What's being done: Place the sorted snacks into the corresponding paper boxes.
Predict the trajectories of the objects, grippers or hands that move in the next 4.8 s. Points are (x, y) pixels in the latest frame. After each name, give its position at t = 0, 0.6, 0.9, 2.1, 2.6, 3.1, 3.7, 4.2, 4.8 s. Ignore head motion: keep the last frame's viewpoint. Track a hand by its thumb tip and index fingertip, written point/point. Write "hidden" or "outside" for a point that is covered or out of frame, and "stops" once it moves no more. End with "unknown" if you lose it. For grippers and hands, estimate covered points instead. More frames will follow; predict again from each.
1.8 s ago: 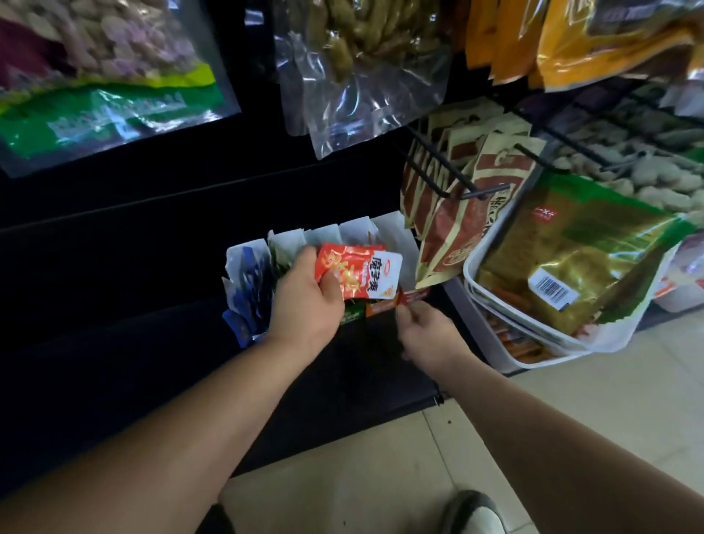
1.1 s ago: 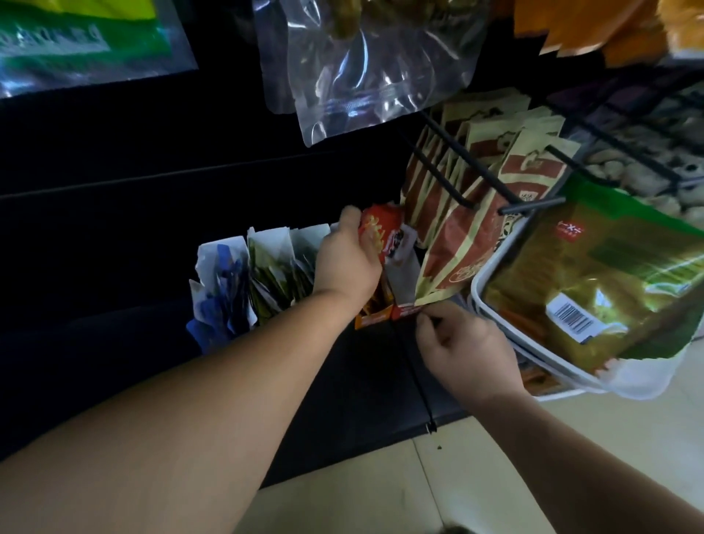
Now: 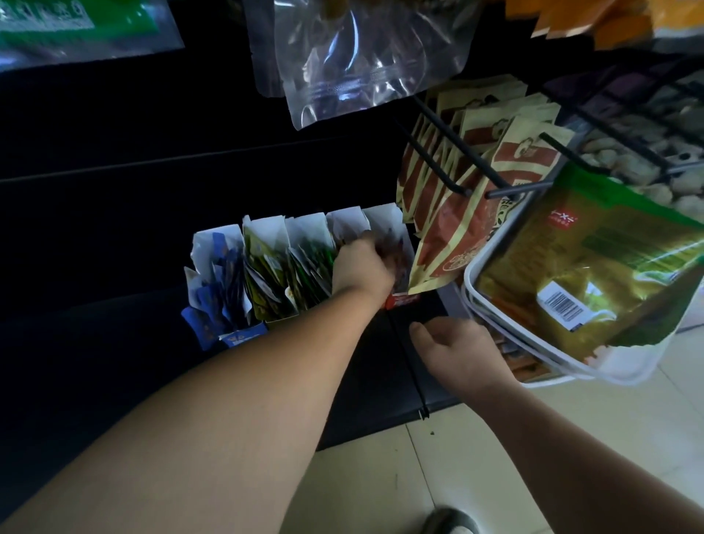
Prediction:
blue paper box of snacks: (222, 290) (222, 290) (215, 285) (150, 444) (185, 411) (178, 397) (155, 405) (155, 409) (166, 406)
left hand: (390, 252)/(381, 250) (280, 348)/(273, 365) (240, 337)/(238, 329) (138, 492)/(117, 517) (152, 423)/(148, 442) (188, 458)/(171, 413) (182, 423)/(125, 439) (144, 482)/(137, 433) (166, 486)/(148, 421)
right hand: (415, 323)/(433, 359) (318, 345)/(328, 367) (291, 317)/(306, 339) (162, 475)/(190, 464) (191, 469)/(231, 421) (197, 394)/(222, 426) (177, 391)/(179, 400) (174, 430)/(177, 401) (177, 384)/(190, 398)

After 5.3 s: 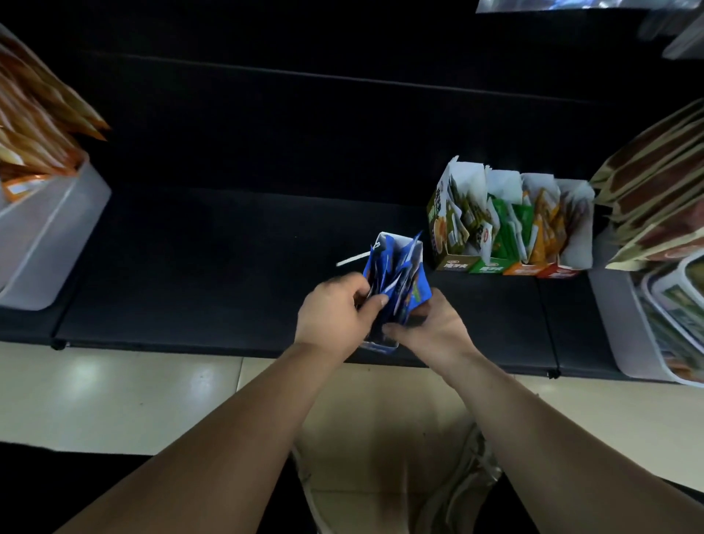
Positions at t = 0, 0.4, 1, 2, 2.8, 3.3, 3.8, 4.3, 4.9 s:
blue snack packet: hidden hidden hidden (364, 294) (397, 321) (388, 328) (386, 330) hidden hidden
blue snack packet: hidden hidden hidden hidden hidden (375, 270) (360, 263) (382, 279) (417, 300)
left hand: (383, 296)/(364, 303) (357, 314)/(357, 309) (378, 326)/(366, 304) (342, 297)/(341, 294) (369, 326)/(377, 324) (381, 284)/(371, 296) (363, 265)/(349, 279) (357, 269)/(355, 264) (376, 331)/(374, 312)
right hand: (384, 325)/(404, 298) (392, 293)/(409, 289) (387, 334)/(399, 310) (403, 316)/(424, 311) (407, 323)/(401, 315) (410, 322)/(403, 322) (401, 317)/(404, 336) (396, 317)/(407, 309) (443, 288)/(431, 285)

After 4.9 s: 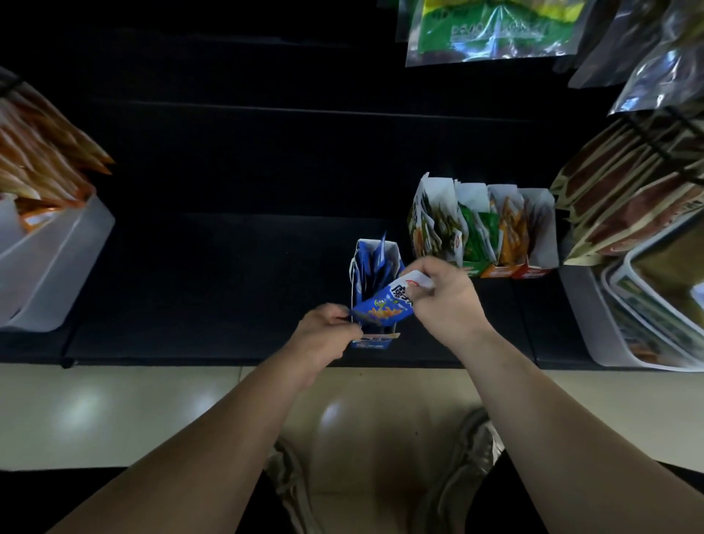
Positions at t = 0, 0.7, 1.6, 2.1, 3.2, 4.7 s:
blue snack packet: (393, 299) (371, 323) hidden hidden hidden hidden
blue snack packet: hidden hidden (362, 280) (333, 278) (378, 305) hidden
left hand: (359, 330)/(357, 314) (358, 332)/(365, 320) (367, 294)/(364, 300) (325, 281)/(311, 281) (360, 323)/(358, 324) (359, 318)/(368, 317)
right hand: (416, 288)/(404, 285) (376, 324)/(364, 328) (384, 310)/(396, 339) (369, 314)/(381, 294) (392, 297)/(378, 295) (405, 289)/(404, 299)

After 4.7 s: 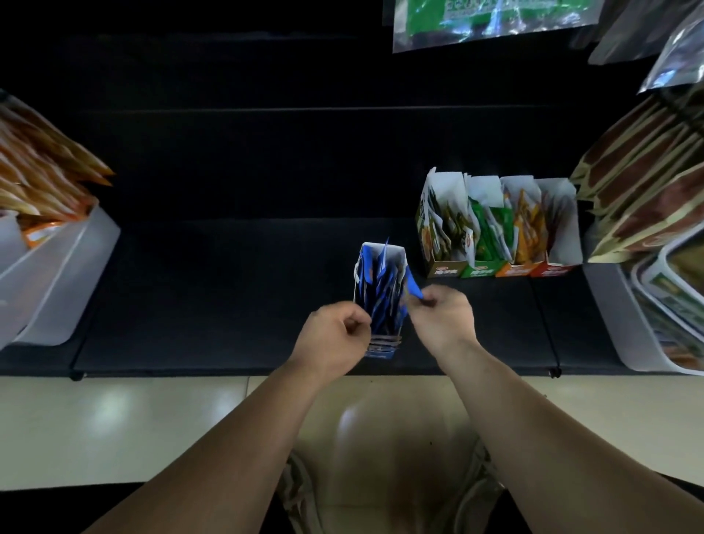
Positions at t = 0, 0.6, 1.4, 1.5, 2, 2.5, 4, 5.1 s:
blue snack packet: (412, 286) (394, 299) (400, 288) (398, 304) (377, 310) (379, 322) hidden hidden
left hand: (363, 327)/(372, 325) (389, 323)/(391, 318) (375, 336)/(384, 338) (371, 337)/(378, 341) (360, 330)/(361, 337) (348, 333)/(360, 328) (373, 322)/(378, 319) (369, 324)/(372, 324)
right hand: (411, 295)/(410, 306) (408, 281)/(407, 283) (406, 277)/(417, 288) (399, 290)/(404, 301) (393, 287)/(382, 290) (396, 306)/(386, 311) (389, 296)/(389, 287) (395, 306)/(393, 301)

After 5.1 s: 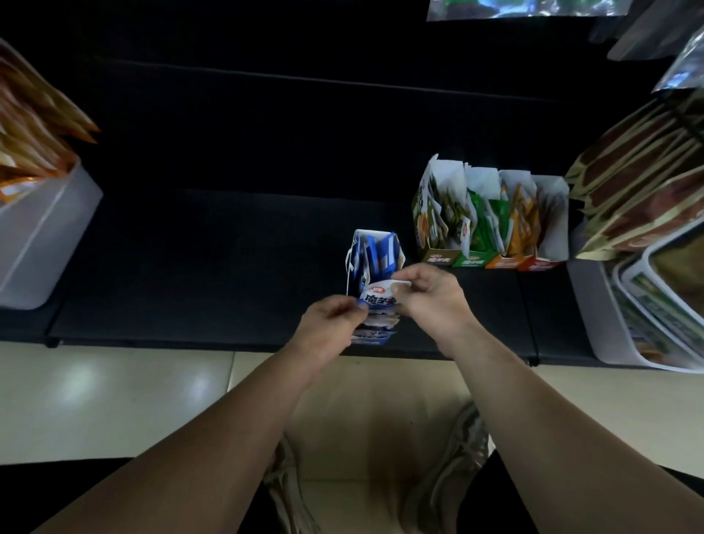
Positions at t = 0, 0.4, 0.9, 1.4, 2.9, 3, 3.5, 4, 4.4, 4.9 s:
blue snack packet: hidden hidden (358, 265) (346, 236) (394, 275) (384, 278) (372, 295) (371, 299) (365, 312) hidden
left hand: (365, 305)/(368, 304) (366, 307)/(373, 299) (358, 270)/(356, 264) (344, 242)/(338, 253) (336, 313)/(356, 312) (338, 314)/(358, 315) (334, 314)/(353, 312) (347, 315)/(356, 301) (347, 312)/(362, 305) (369, 286)/(357, 288)
right hand: (392, 288)/(390, 283) (378, 309)/(378, 306) (384, 292)/(377, 304) (382, 296)/(392, 321) (412, 269)/(415, 265) (401, 272)/(401, 271) (392, 283)/(385, 287) (388, 295)/(377, 306) (374, 308)/(362, 313) (373, 314)/(375, 322)

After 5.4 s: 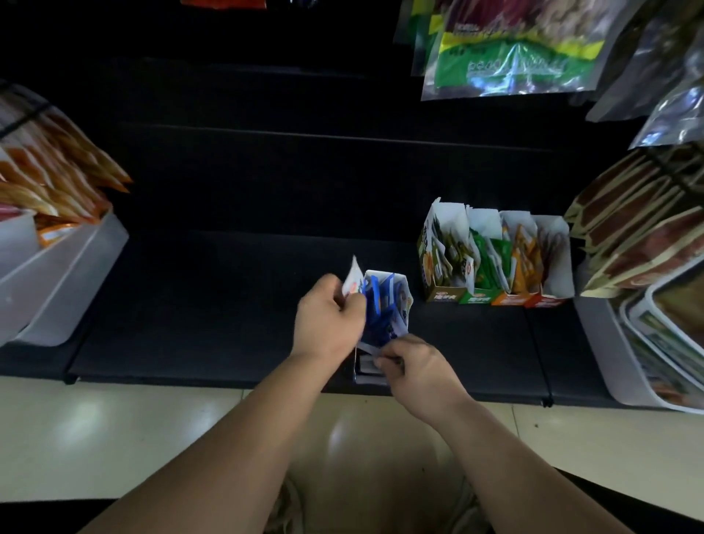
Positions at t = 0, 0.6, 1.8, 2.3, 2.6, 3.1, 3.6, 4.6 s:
blue snack packet: (353, 284) (380, 306) (387, 330) (377, 331) (381, 337) (378, 346) hidden hidden
blue snack packet: hidden hidden (372, 297) (372, 297) (372, 297) (372, 297) (374, 293) (395, 316)
left hand: (351, 296)/(343, 308) (365, 303)/(372, 300) (358, 352)/(364, 325) (354, 348)/(362, 331) (356, 342)/(371, 336) (362, 340)/(374, 341) (369, 304)/(374, 307) (347, 308)/(359, 320)
right hand: (380, 357)/(378, 358) (380, 341)/(389, 317) (400, 332)/(387, 330) (393, 341)/(374, 323) (405, 344)/(387, 335) (395, 348)/(385, 347) (392, 358)/(380, 355) (400, 314)/(415, 326)

